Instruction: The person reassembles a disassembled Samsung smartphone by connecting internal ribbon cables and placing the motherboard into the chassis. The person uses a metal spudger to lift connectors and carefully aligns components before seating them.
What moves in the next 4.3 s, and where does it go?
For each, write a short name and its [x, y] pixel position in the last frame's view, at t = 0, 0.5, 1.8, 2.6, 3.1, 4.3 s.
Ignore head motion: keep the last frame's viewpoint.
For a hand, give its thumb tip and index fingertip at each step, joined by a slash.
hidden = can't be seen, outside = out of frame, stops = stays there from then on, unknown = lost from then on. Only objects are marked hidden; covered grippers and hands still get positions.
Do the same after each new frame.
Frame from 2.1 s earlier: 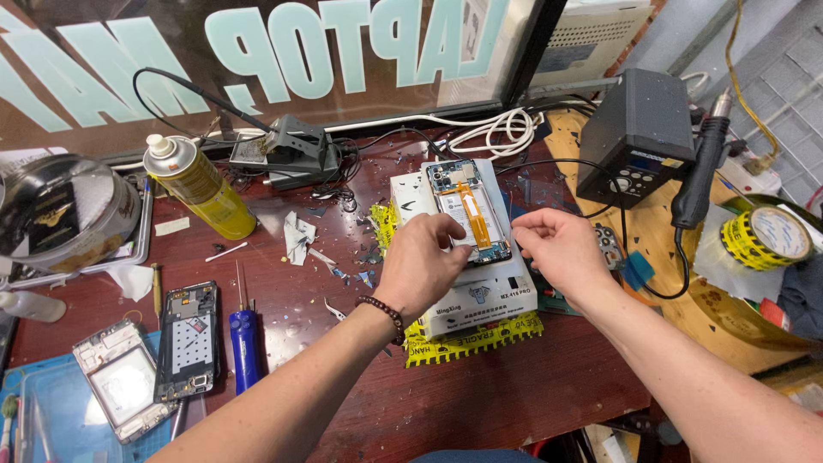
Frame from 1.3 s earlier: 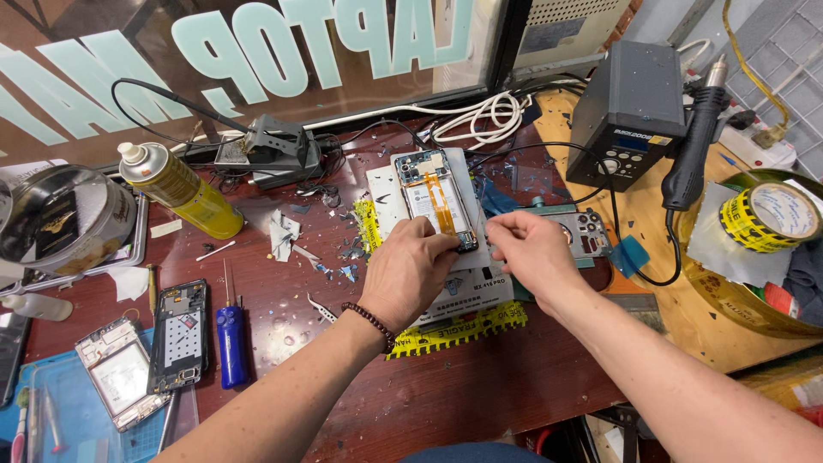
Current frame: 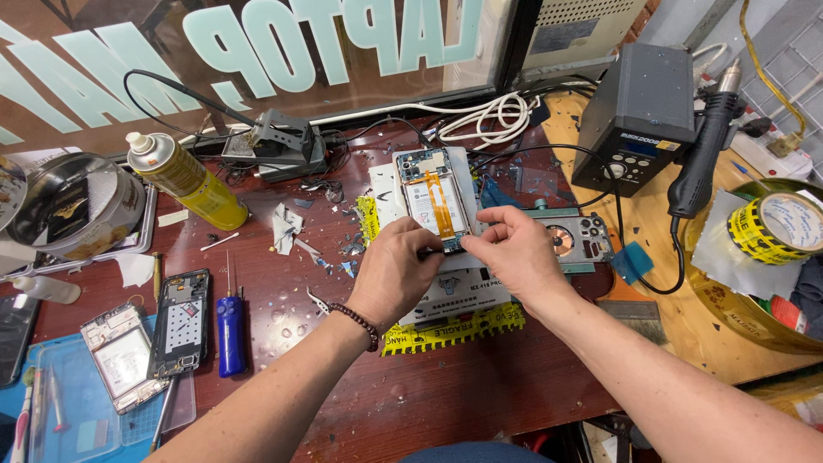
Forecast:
opened smartphone with orange ribbon cable: [432, 201] [432, 201] [435, 201] [434, 202] [433, 201] [424, 184]
left hand: [438, 258]/[436, 251] [449, 264]/[454, 249] [464, 227]/[454, 224] [454, 255]/[450, 235] [456, 258]/[448, 231] [438, 204]/[436, 197]
right hand: [464, 241]/[476, 219] [466, 244]/[483, 217] [479, 268]/[477, 237] [483, 248]/[479, 222] [473, 255]/[469, 225] [475, 221]/[468, 209]

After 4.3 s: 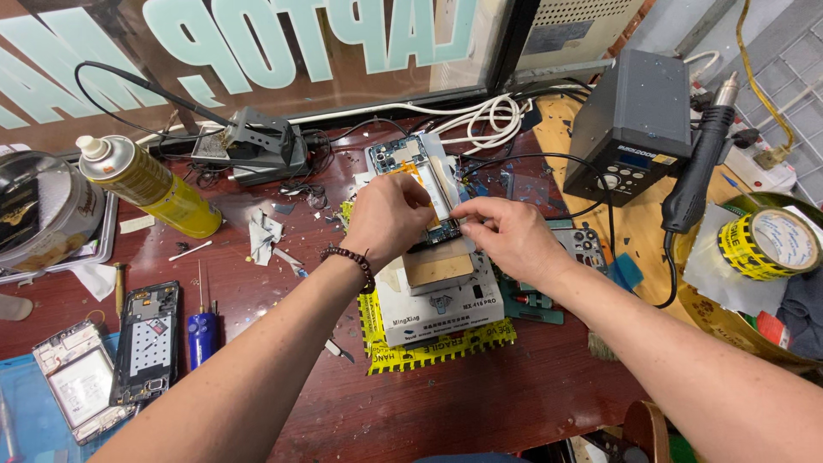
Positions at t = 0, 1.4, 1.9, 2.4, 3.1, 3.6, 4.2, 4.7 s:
left hand: [427, 212]/[425, 204] [439, 213]/[422, 207] [437, 217]/[420, 207] [433, 217]/[423, 206] [437, 217]/[424, 207] stops
right hand: [466, 230]/[458, 217] [460, 247]/[456, 224] [455, 254]/[451, 225] [447, 254]/[451, 228] [444, 256]/[451, 226] [451, 251]/[458, 246] [454, 256]/[454, 234] [464, 244]/[457, 233]

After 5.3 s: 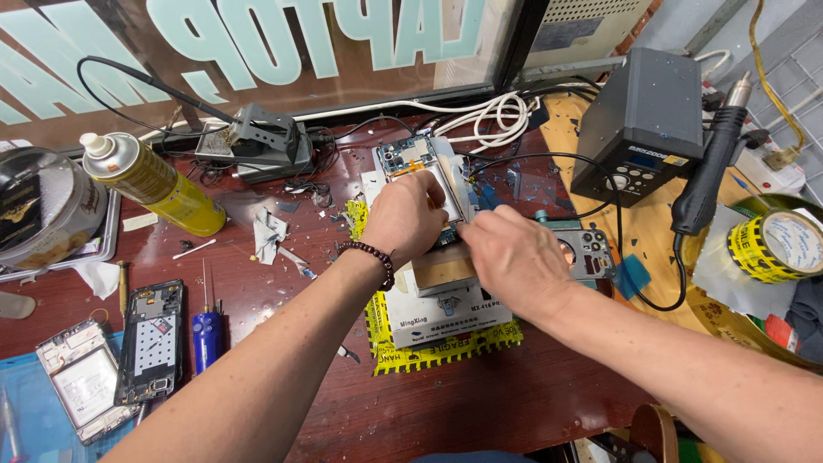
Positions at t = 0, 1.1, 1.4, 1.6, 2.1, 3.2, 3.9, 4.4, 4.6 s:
opened smartphone with orange ribbon cable: [420, 189] [442, 191] [442, 189] [442, 187] [443, 188] [436, 193] [427, 193] stops
left hand: [439, 215]/[435, 204] [462, 221]/[461, 201] [469, 252]/[465, 205] [467, 248]/[465, 201] [474, 248]/[468, 204] [465, 224]/[463, 202] [457, 219]/[449, 202] [446, 220]/[443, 200] [448, 221]/[445, 199]
right hand: [471, 240]/[464, 229] [487, 223]/[491, 215] [492, 225]/[493, 217] [490, 220]/[491, 213] [488, 223]/[491, 220] [489, 244]/[480, 226] [487, 254]/[473, 231] stops

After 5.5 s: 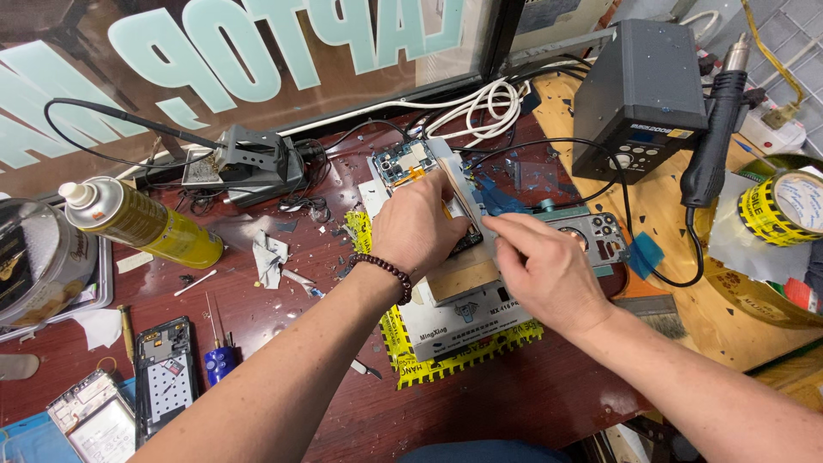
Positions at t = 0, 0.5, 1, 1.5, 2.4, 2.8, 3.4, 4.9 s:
opened smartphone with orange ribbon cable: [426, 195] [424, 197] [423, 197] [428, 197] [432, 196] [430, 196] [431, 200] [444, 205]
left hand: [462, 222]/[445, 198] [463, 221]/[446, 197] [453, 220]/[443, 198] [453, 217]/[445, 197] [458, 221]/[449, 196] [460, 225]/[450, 198] [451, 213]/[436, 194] [417, 206]/[400, 200]
right hand: [502, 242]/[489, 222] [497, 253]/[478, 233] [496, 253]/[478, 231] [500, 236]/[487, 219] [485, 227]/[486, 227] [485, 232]/[489, 231] [480, 228]/[485, 228] [454, 169]/[450, 166]

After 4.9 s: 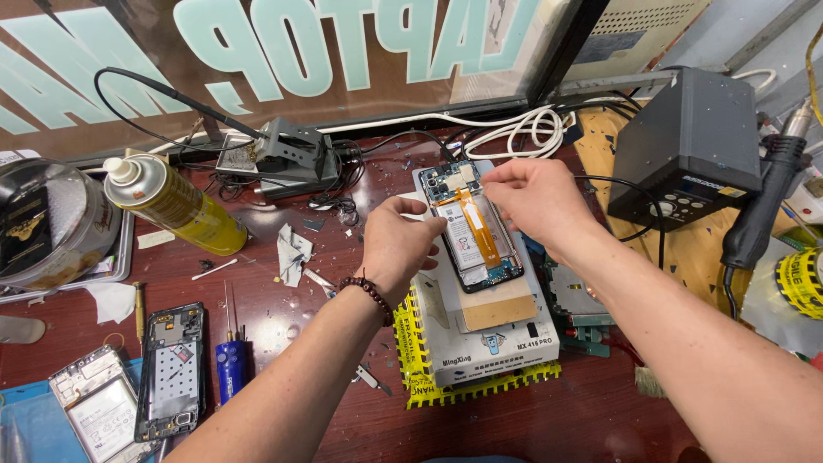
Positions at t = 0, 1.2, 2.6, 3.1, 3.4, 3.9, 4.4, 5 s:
left hand: [444, 222]/[427, 213] [436, 211]/[426, 198] [441, 198]/[411, 179] [443, 199]/[411, 179] [441, 203]/[410, 187] [416, 201]/[425, 205] [423, 200]/[428, 205] [420, 194]/[428, 201]
right hand: [487, 191]/[483, 187] [444, 201]/[447, 184] [457, 195]/[463, 191] [455, 196]/[464, 192] [458, 195]/[467, 193] [451, 215]/[442, 202] [449, 218]/[453, 218] [449, 223]/[442, 208]

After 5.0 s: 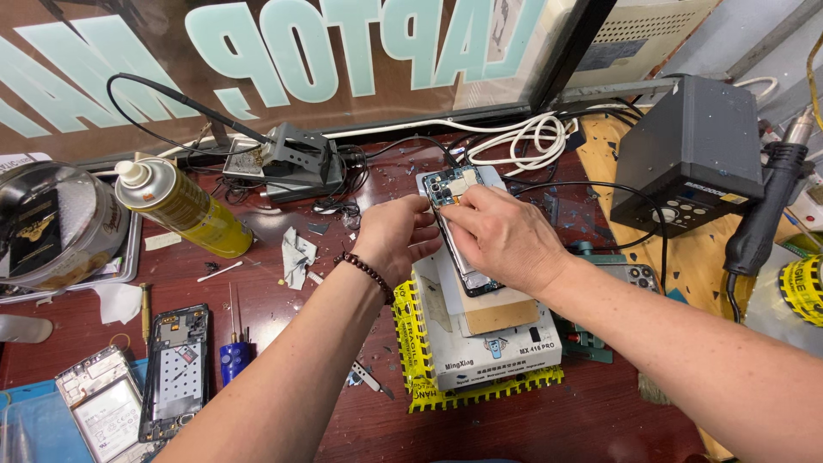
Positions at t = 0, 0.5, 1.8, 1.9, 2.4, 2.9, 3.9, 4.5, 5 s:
left hand: [424, 199]/[431, 206] [427, 204]/[431, 210] [428, 199]/[430, 210] [428, 198]/[430, 209] [428, 198]/[427, 208] [418, 186]/[421, 193] [441, 194]/[440, 201] [449, 220]/[435, 197] [457, 214]/[451, 200]
right hand: [453, 227]/[446, 212] [450, 225]/[450, 218] [449, 226]/[450, 208] [455, 224]/[457, 202] [457, 210]/[457, 192] [468, 191]/[466, 176] [481, 222]/[494, 202] [482, 211]/[493, 190] [503, 205]/[502, 188]

